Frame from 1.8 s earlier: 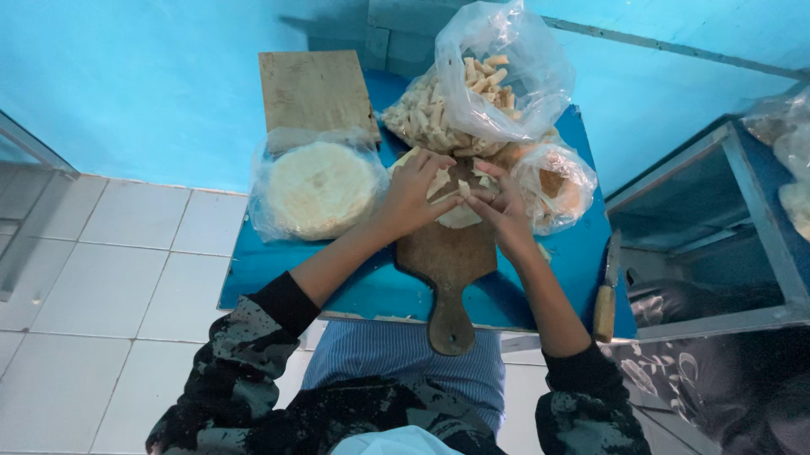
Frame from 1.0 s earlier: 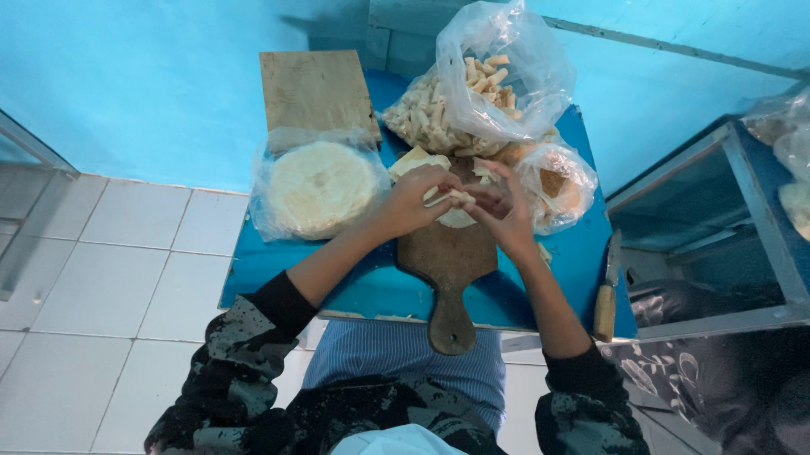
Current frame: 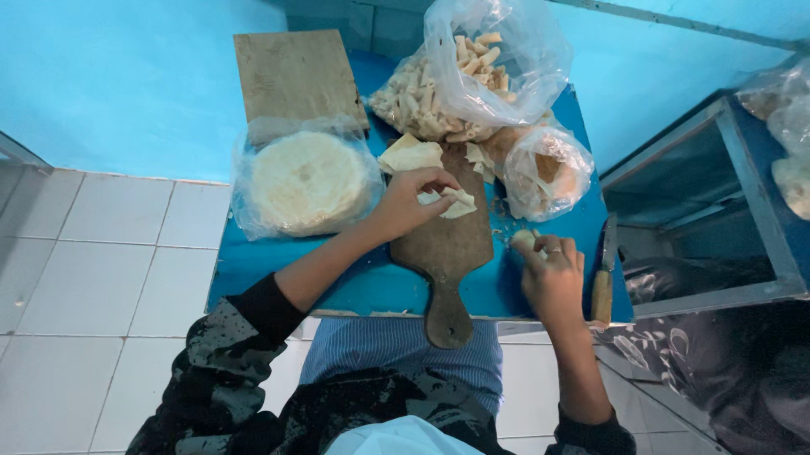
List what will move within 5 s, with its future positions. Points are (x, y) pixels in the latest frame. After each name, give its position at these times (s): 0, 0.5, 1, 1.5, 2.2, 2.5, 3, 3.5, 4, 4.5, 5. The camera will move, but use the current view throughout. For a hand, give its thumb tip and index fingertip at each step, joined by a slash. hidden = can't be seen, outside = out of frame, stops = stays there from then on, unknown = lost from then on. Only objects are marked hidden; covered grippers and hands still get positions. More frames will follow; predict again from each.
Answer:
small rolled spring roll: (459, 196) (466, 211) (466, 215) (470, 217) (475, 219) (478, 219) (499, 84) hidden hidden hidden hidden
left hand: (451, 200)/(456, 188) (457, 218)/(466, 205) (461, 219)/(470, 207) (462, 221)/(469, 209) (465, 225)/(472, 210) (466, 227)/(478, 206) (459, 199)/(461, 177) (441, 208)/(432, 188) (432, 207)/(423, 191) (430, 199)/(430, 189) (429, 199)/(430, 187)
right hand: (530, 260)/(515, 243) (501, 256)/(487, 216) (505, 250)/(481, 211) (498, 239)/(498, 213) (477, 235)/(532, 203) (480, 230)/(528, 203) (545, 95)/(597, 44) (541, 184)/(555, 170) (536, 163)/(554, 147) (585, 169)/(615, 161) (603, 175)/(633, 169)

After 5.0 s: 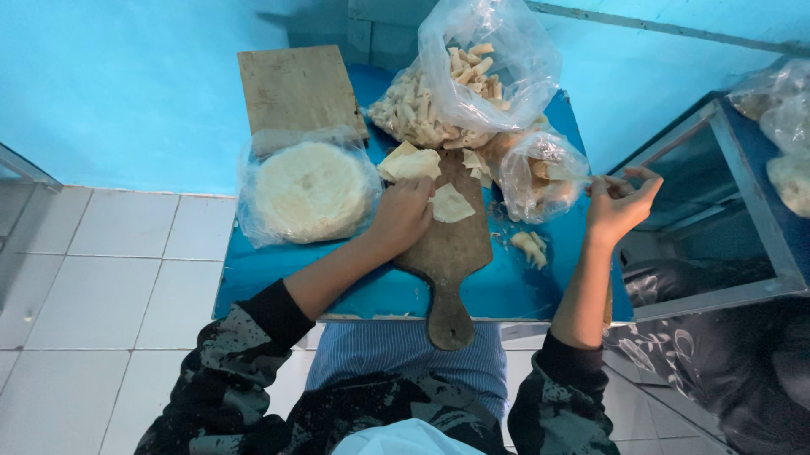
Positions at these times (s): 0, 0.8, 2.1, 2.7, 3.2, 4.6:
small white plastic spoon: (571, 179) (571, 178) (468, 198) (540, 176) stops
left hand: (430, 206)/(430, 194) (429, 205)/(429, 193) (439, 200)/(433, 189) (440, 209)/(443, 196) (441, 212)/(441, 207) (444, 212)/(445, 208)
right hand: (600, 178)/(630, 172) (604, 178)/(630, 172) (493, 208)/(500, 210) (577, 174)/(616, 157) (471, 213)/(478, 182) (459, 227)/(467, 186)

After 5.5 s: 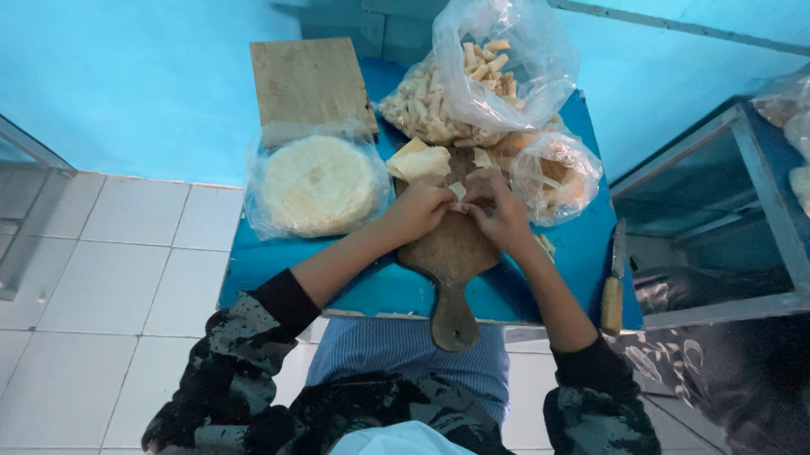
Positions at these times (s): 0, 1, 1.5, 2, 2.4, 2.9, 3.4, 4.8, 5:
pastry wrapper with brown filling: (459, 200) (458, 200) (458, 199) (455, 196) (455, 195) (454, 188) (455, 174) hidden hidden
left hand: (448, 207)/(453, 205) (452, 205)/(452, 203) (445, 200)/(448, 200) (444, 200)/(447, 195) (444, 197)/(446, 191) (445, 191)/(447, 187) (441, 150)/(447, 138) (454, 196)/(457, 186) (457, 215)/(458, 197)
right hand: (465, 209)/(473, 181) (464, 208)/(468, 173) (468, 202)/(468, 164) (468, 205)/(463, 173) (464, 201)/(459, 172) (462, 196)/(463, 169) (464, 182)/(465, 144) (475, 200)/(470, 154) (486, 182)/(490, 145)

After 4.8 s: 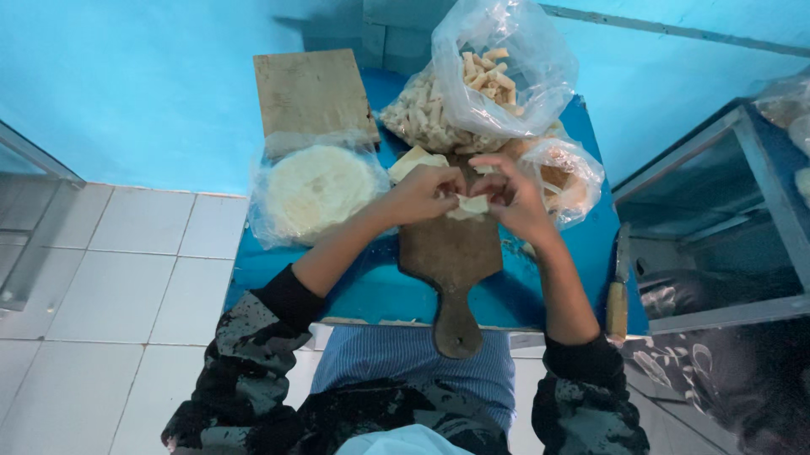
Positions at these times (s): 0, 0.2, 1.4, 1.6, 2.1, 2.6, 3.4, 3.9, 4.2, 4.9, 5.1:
thin triangular pastry wrapper: (470, 206) (477, 193) (463, 273) (447, 280) stops
thin triangular pastry wrapper: hidden hidden (450, 211) (450, 211) (449, 241) (435, 254) stops
thin triangular pastry wrapper: hidden hidden (445, 174) (445, 170) (451, 175) (446, 241) (436, 241) (473, 214) (464, 204) (459, 205) (459, 208)
left hand: (457, 203)/(459, 193) (460, 221)/(460, 203) (450, 179)/(440, 166) (452, 174)/(443, 163) (449, 175)/(442, 159) (461, 194)/(458, 186) (437, 193)/(446, 189) (461, 227)/(456, 213) (461, 222)/(456, 208) (439, 212)/(440, 206) (436, 213)/(440, 210)
right hand: (478, 207)/(472, 161) (488, 188)/(492, 151) (472, 265)/(456, 236) (467, 254)/(459, 228) (468, 241)/(464, 203) (485, 194)/(494, 162) (451, 253)/(448, 232) (475, 229)/(475, 193) (478, 221)/(482, 183) (477, 220)/(469, 198) (477, 225)/(470, 203)

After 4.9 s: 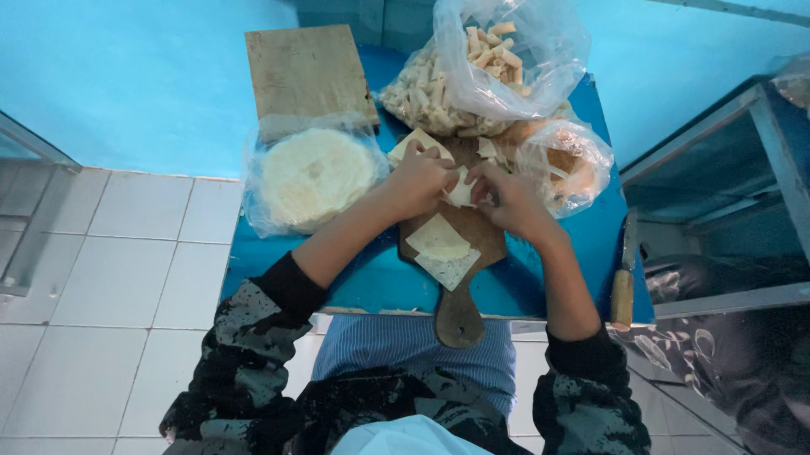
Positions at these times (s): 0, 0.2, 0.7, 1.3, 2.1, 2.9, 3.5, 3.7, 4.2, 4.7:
thin triangular pastry wrapper: (448, 270) (448, 270) (448, 270) (448, 270) (448, 270) (448, 270) (451, 246) (474, 227) (465, 219) (470, 230)
thin triangular pastry wrapper: (438, 239) (438, 239) (438, 239) (434, 239) (461, 211) (464, 207) hidden hidden hidden hidden
left hand: (440, 197)/(442, 191) (437, 198)/(441, 195) (438, 174)/(442, 173) (443, 172)/(435, 169) (468, 188)/(464, 189) (444, 198)/(445, 186) (470, 192)/(454, 207) (465, 224)/(465, 209) (445, 222)/(448, 220) (445, 230)/(450, 223)
right hand: (479, 205)/(471, 182) (479, 210)/(472, 188) (457, 256)/(452, 233) (442, 225)/(435, 208) (493, 184)/(506, 151) (468, 199)/(483, 162) (464, 235)/(462, 212) (479, 215)/(486, 186) (492, 232)/(478, 210) (488, 249)/(476, 224)

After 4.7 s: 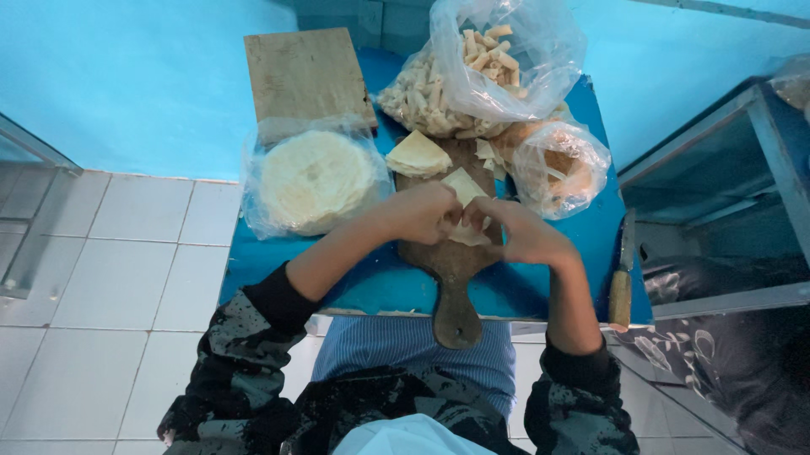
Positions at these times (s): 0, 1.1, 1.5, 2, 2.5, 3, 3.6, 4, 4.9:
thin triangular pastry wrapper: hidden (432, 138) (413, 120) (465, 164) (467, 169) (416, 143) (470, 192) (468, 209) (460, 225)
thin triangular pastry wrapper: hidden hidden hidden hidden hidden (490, 175) (458, 237) stops
left hand: (444, 231)/(449, 225) (423, 136)/(419, 136) (399, 101)/(402, 105) (461, 180)/(461, 175) (457, 173)/(454, 171) (393, 120)/(397, 124) (469, 200)/(469, 200) (464, 224)/(474, 219) (448, 241)/(440, 211)
right hand: (486, 251)/(475, 225) (459, 197)/(442, 168) (454, 185)/(458, 160) (471, 183)/(498, 155) (482, 176)/(502, 152) (508, 175)/(524, 156) (509, 185)/(505, 157) (490, 219)/(481, 176) (469, 249)/(474, 208)

